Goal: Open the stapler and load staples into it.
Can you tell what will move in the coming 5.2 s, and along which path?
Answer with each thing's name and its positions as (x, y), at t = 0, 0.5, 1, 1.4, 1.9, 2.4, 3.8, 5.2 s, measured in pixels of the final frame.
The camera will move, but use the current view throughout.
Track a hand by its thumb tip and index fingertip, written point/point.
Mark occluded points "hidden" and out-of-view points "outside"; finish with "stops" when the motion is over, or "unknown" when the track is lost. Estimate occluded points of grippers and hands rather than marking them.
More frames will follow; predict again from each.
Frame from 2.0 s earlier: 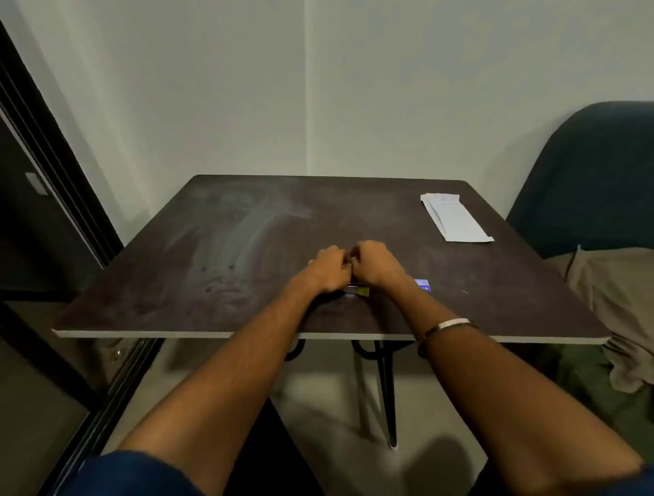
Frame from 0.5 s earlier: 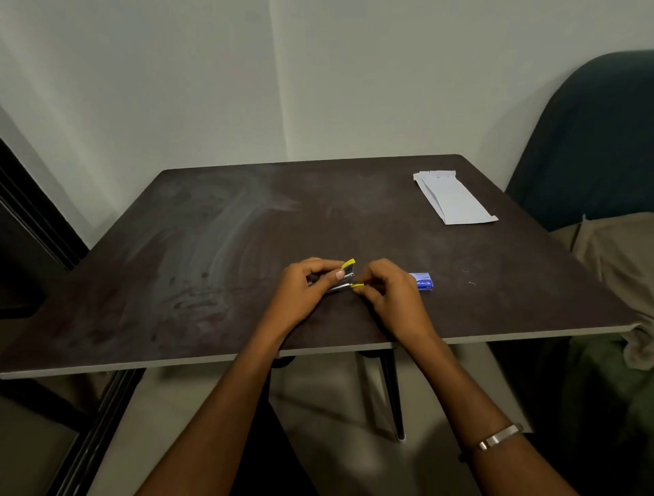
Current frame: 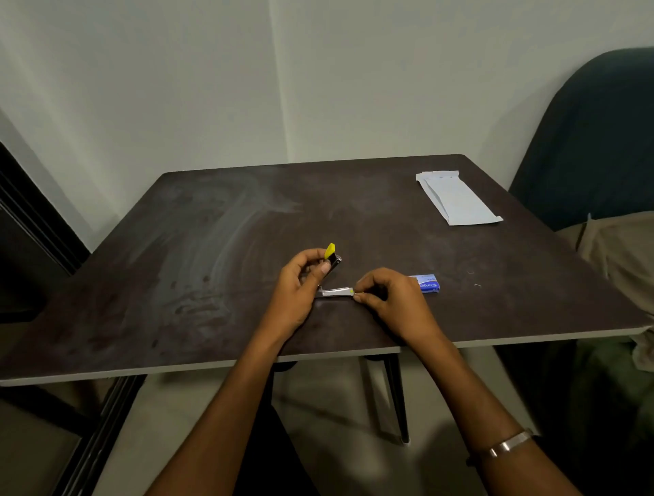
metal stapler with yellow tips: (329, 286) (326, 286) (321, 288) (317, 288) (317, 288) (319, 287) (322, 294) (312, 295)
left hand: (327, 265)/(332, 254) (325, 272)/(330, 260) (317, 269)/(322, 254) (315, 267)/(321, 252) (312, 266)/(318, 250) (300, 265)/(302, 249) (331, 297)/(329, 287) (326, 294)/(320, 291)
right hand: (355, 295)/(356, 293) (334, 273)/(331, 256) (323, 266)/(325, 260) (319, 264)/(321, 260) (331, 268)/(333, 265) (356, 285)/(359, 281) (368, 294)/(364, 289) (323, 297)/(311, 280)

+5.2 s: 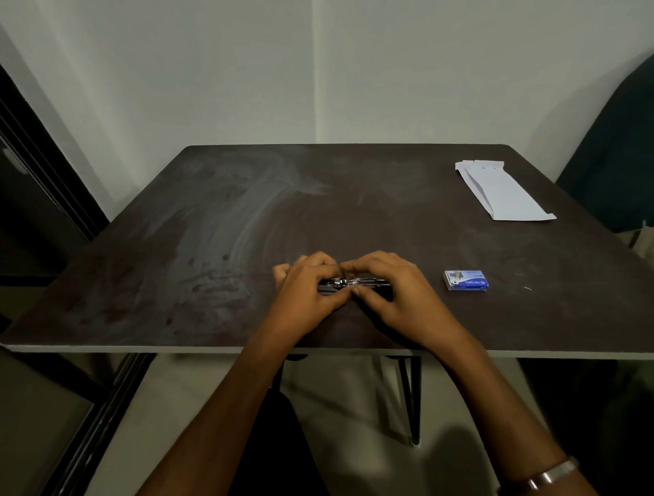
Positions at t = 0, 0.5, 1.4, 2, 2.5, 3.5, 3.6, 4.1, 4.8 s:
metal stapler with yellow tips: (339, 284) (352, 286) stops
short strip of staples: hidden hidden hidden hidden hidden hidden hidden (373, 280) (405, 321)
right hand: (352, 287)/(341, 267) (419, 274)/(393, 263) (426, 283)/(397, 281) (417, 291)/(391, 284) (408, 276)/(384, 273) (367, 279)/(362, 284) (367, 280)/(363, 285) (382, 274)/(373, 279) (406, 321)/(406, 321)

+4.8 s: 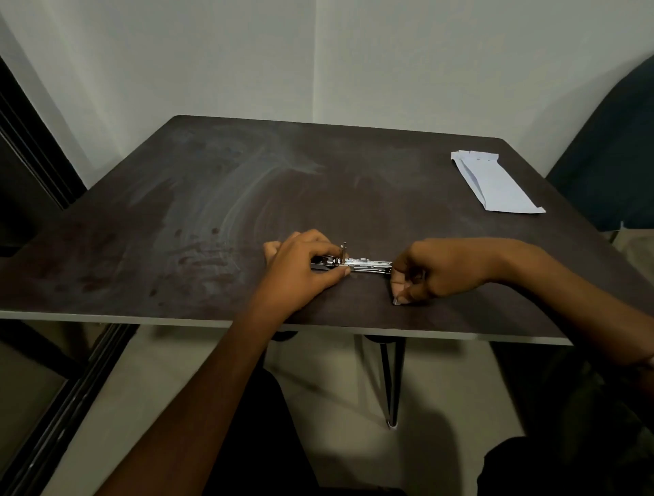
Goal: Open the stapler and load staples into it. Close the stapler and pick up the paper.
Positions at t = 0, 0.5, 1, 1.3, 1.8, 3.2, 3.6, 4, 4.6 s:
blue staple box: (454, 255) (454, 255) (454, 255) (454, 255) (544, 264) (540, 258) (528, 252) (505, 253) (507, 255)
left hand: (352, 263)/(348, 255) (356, 264)/(349, 243) (443, 259)/(442, 229) (456, 280)/(450, 248) (446, 272)/(447, 253) (447, 273)/(447, 254) (447, 274)/(444, 256) stops
right hand: (397, 302)/(397, 302) (417, 273)/(414, 277) (481, 269)/(476, 265) (485, 278)/(484, 273) (482, 273)/(474, 267) (477, 273)/(468, 254) (472, 264)/(462, 246) (464, 275)/(454, 255) (453, 263)/(443, 259)

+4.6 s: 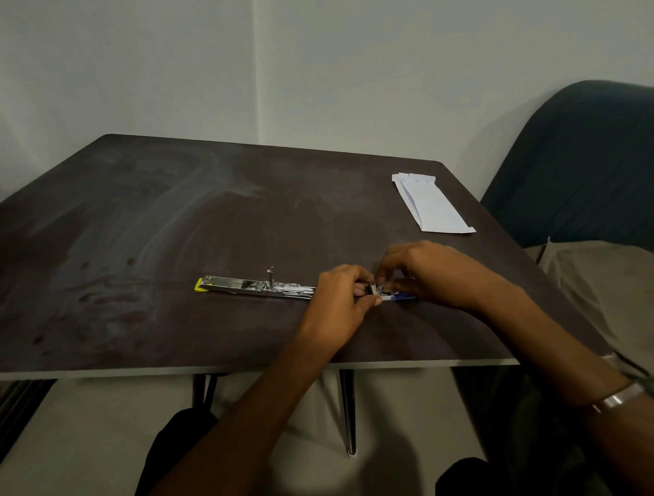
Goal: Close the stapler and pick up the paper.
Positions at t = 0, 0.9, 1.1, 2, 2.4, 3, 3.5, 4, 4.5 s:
short strip of staples: hidden hidden hidden hidden hidden hidden hidden (385, 270) (340, 281)
left hand: (380, 296)/(374, 278) (380, 297)/(374, 280) (380, 297)/(373, 277) (380, 296)/(374, 276) (379, 296)/(375, 277) (380, 297)/(375, 276) (382, 296)/(378, 267) (361, 276)/(366, 260) (260, 274)/(261, 256)
right hand: (386, 287)/(377, 283) (382, 294)/(378, 282) (382, 293)/(379, 281) (388, 286)/(378, 282) (387, 288)/(382, 279) (395, 288)/(385, 284) (398, 281)/(393, 276) (388, 276)/(385, 266) (343, 285)/(337, 279)

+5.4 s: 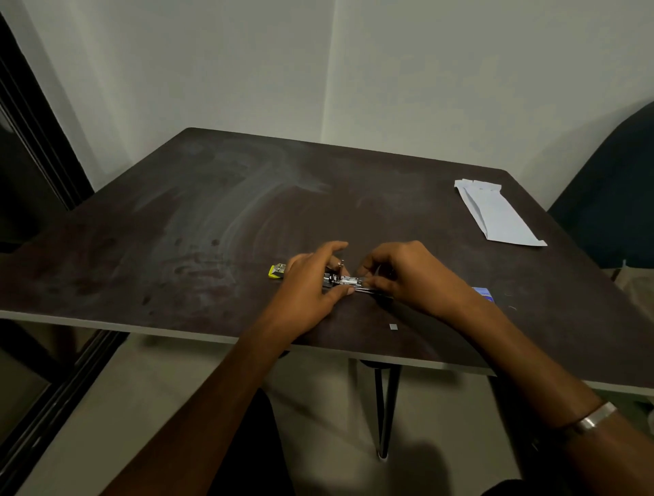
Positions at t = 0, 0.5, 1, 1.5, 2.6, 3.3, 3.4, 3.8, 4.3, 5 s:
metal stapler with yellow tips: (336, 280) (336, 280) (337, 280) (337, 280) (353, 282) (334, 278) (334, 278) (339, 281) (369, 275) (413, 261)
left hand: (353, 287)/(347, 242) (353, 287)/(346, 241) (353, 285)/(347, 243) (355, 285)/(348, 243) (350, 276)/(356, 268) (292, 278)/(295, 264) (291, 281)/(292, 270) (316, 271)/(314, 255) (358, 281)/(364, 264) (411, 296)/(409, 265)
right hand: (368, 280)/(361, 276) (368, 282)/(359, 275) (374, 290)/(363, 278) (385, 299)/(372, 282) (388, 294)/(387, 285) (389, 289)/(385, 281) (390, 289)/(385, 280) (392, 287)/(385, 280) (391, 288)/(386, 276) (419, 267)/(425, 236)

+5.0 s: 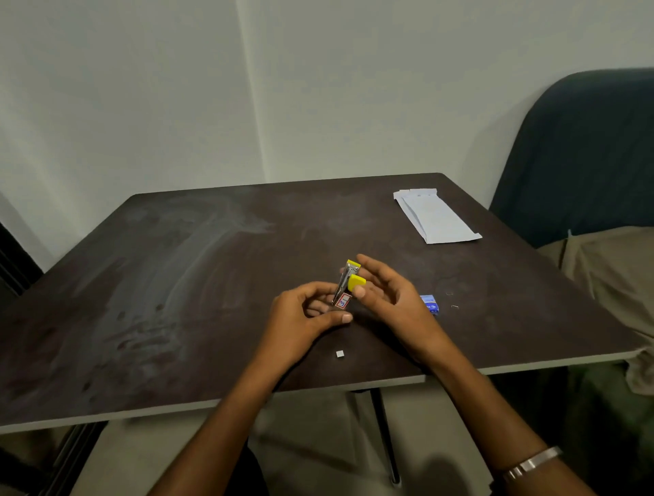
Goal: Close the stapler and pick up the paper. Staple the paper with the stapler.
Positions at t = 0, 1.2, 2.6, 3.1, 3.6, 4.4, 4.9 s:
metal stapler with yellow tips: (346, 286) (463, 271) (484, 276) (456, 275) (347, 303) (354, 301) (354, 301)
folded white paper: (434, 217) (434, 217) (433, 207) (369, 229) (306, 251) (311, 254) (311, 254)
left hand: (352, 320)/(345, 290) (401, 261)/(408, 274) (437, 230)/(417, 231) (369, 246)/(366, 224) (315, 274)/(307, 253) (317, 276)/(311, 250) (317, 276)/(312, 251)
right hand: (351, 291)/(356, 258) (484, 238)/(445, 237) (503, 244)/(464, 247) (463, 236)/(425, 251) (334, 263)/(325, 291) (345, 260)/(330, 282) (345, 262)/(332, 279)

